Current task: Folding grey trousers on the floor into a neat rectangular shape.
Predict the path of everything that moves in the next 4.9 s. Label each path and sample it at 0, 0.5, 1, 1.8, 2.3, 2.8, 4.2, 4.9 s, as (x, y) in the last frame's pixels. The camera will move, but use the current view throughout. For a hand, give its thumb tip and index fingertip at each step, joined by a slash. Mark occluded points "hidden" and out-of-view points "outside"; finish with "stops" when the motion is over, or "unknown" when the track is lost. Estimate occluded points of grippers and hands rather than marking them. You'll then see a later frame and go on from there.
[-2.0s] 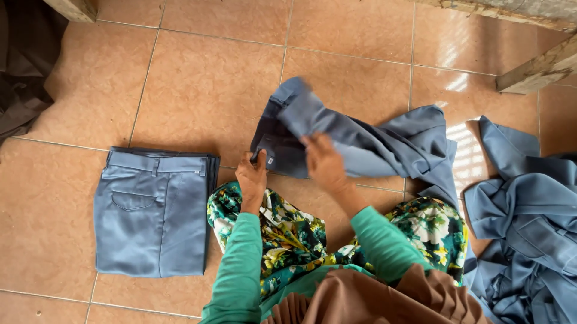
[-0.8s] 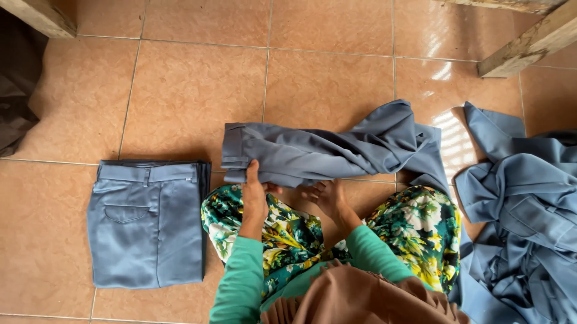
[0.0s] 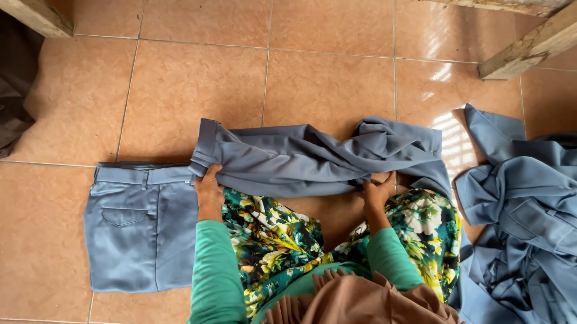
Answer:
blue-grey trousers: (311, 162) (290, 144) (277, 129) (276, 141) (264, 138) (268, 133) (267, 142) (274, 137)
left hand: (224, 162)/(203, 166) (179, 141)/(155, 135) (263, 162)/(263, 161) (228, 146)/(231, 145) (210, 125)/(205, 136) (211, 138)/(204, 144) (239, 159)/(222, 165) (208, 121)/(204, 120)
right hand: (365, 181)/(396, 170) (369, 149)/(374, 143) (362, 119)/(364, 121) (359, 165)/(367, 143) (379, 155)/(383, 156) (375, 166)/(392, 153) (386, 172)/(405, 164) (423, 118)/(429, 121)

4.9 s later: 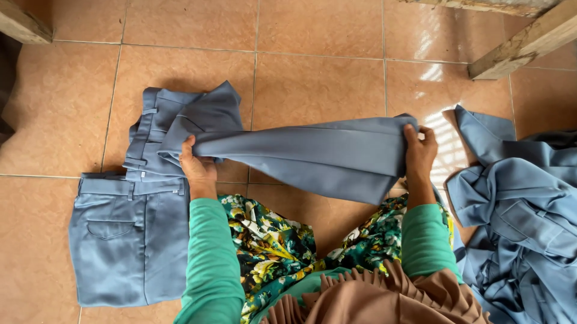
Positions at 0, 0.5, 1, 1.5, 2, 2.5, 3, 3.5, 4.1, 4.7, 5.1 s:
blue-grey trousers: (261, 148) (252, 156) (254, 155) (250, 154) (252, 156) (247, 147) (248, 152) (250, 154) (254, 150) (284, 146) (335, 150)
left hand: (192, 134)/(188, 132) (230, 167)/(201, 172) (257, 179)/(244, 183) (240, 163)/(231, 167) (244, 179)/(232, 177) (249, 156)/(245, 165) (246, 176)/(244, 185) (252, 188)/(252, 196) (278, 179)/(273, 168) (318, 176)/(313, 161) (386, 186)/(386, 170)
right hand: (410, 125)/(416, 127) (366, 180)/(377, 169) (354, 192)/(351, 186) (375, 201)/(361, 189) (357, 223)/(353, 196) (369, 185)/(358, 163) (368, 184)/(359, 163) (369, 180)/(360, 161) (366, 157)/(383, 151) (421, 152)/(422, 144) (478, 146)/(482, 134)

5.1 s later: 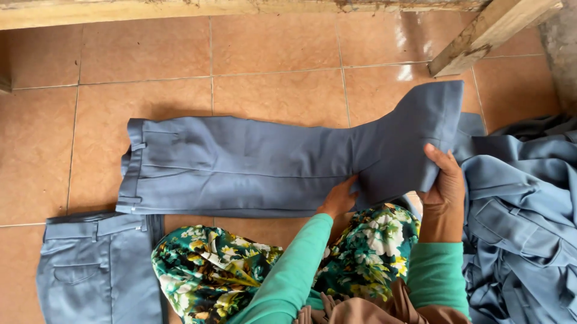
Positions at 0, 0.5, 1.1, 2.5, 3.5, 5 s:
blue-grey trousers: (298, 164) (278, 168) (274, 170) (238, 173) (264, 164) (257, 165)
left hand: (357, 194)/(357, 177) (262, 213)/(260, 206) (257, 216)/(254, 213) (264, 185)/(250, 178) (268, 184)/(264, 166) (191, 178)/(167, 175)
right hand: (428, 149)/(432, 136) (386, 146)/(392, 136) (392, 154)/(397, 145) (351, 176)/(356, 175) (371, 170)/(383, 163) (227, 148)/(222, 145)

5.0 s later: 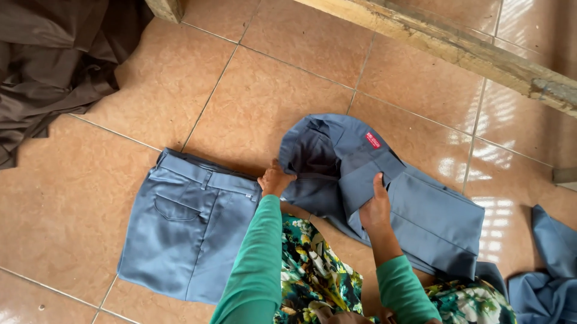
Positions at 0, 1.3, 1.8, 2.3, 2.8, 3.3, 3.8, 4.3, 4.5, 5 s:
blue-grey trousers: (383, 198) (359, 184) (359, 186) (361, 190) (364, 188) (364, 188) (372, 193) (356, 189) (361, 189) (357, 186)
left hand: (297, 175)/(273, 160) (269, 167)/(267, 149) (355, 218)/(353, 206) (351, 221)/(352, 213) (350, 220)/(352, 214) (356, 209)/(351, 210) (398, 212)/(391, 201) (348, 218)/(348, 206) (352, 221)/(352, 206) (349, 225)/(355, 211)
right hand: (383, 176)/(368, 167) (350, 199)/(348, 189) (371, 230)/(378, 222) (387, 224)/(389, 223) (373, 227)/(376, 224) (368, 225)/(369, 220) (394, 245)/(398, 234) (423, 268)/(428, 276) (435, 277)/(427, 271) (453, 245)/(456, 244)

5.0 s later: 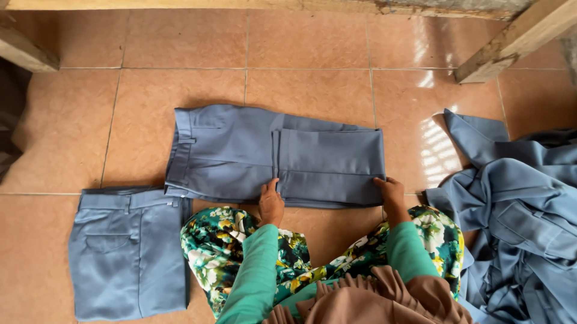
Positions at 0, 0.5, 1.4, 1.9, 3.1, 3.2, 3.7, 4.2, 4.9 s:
blue-grey trousers: (275, 157) (336, 158) (308, 160) (307, 165) (328, 162) stops
left hand: (278, 194)/(278, 180) (337, 206)/(337, 185) (255, 184)/(256, 179) (277, 192)/(273, 190) (282, 183)/(276, 185) (285, 186)/(279, 187) (283, 198)/(275, 196) (279, 194)/(278, 196) (278, 192)/(279, 194)
right hand: (376, 178)/(380, 176) (437, 162)/(442, 158) (324, 205)/(332, 181) (328, 220)/(335, 185) (348, 209)/(365, 202) (345, 216)/(355, 211) (367, 207)/(372, 212) (374, 205)/(378, 209) (366, 204)/(371, 207)

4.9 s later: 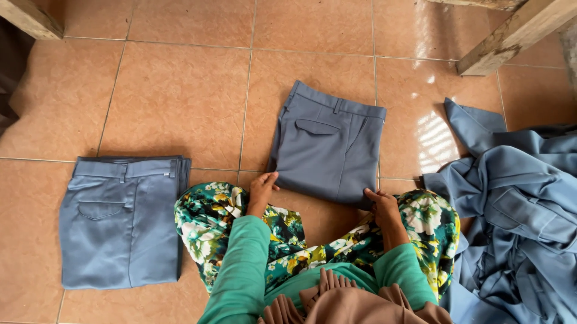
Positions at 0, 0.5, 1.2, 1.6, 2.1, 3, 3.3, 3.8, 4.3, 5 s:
left hand: (277, 173)/(278, 176) (283, 174)/(275, 178) (281, 162)/(270, 166) (274, 144)/(269, 150) (273, 133)/(269, 141) (276, 122)/(273, 121) (279, 147)/(266, 139) (270, 173)/(265, 157) (317, 165)/(312, 146) (289, 160)/(280, 145)
right hand: (365, 188)/(369, 192) (369, 177)/(370, 187) (365, 181)/(375, 188) (368, 161)/(372, 168) (375, 148)/(377, 153) (382, 135)/(384, 139) (375, 156)/(376, 159) (360, 186)/(377, 178) (350, 171)/(360, 156) (337, 172)/(352, 159)

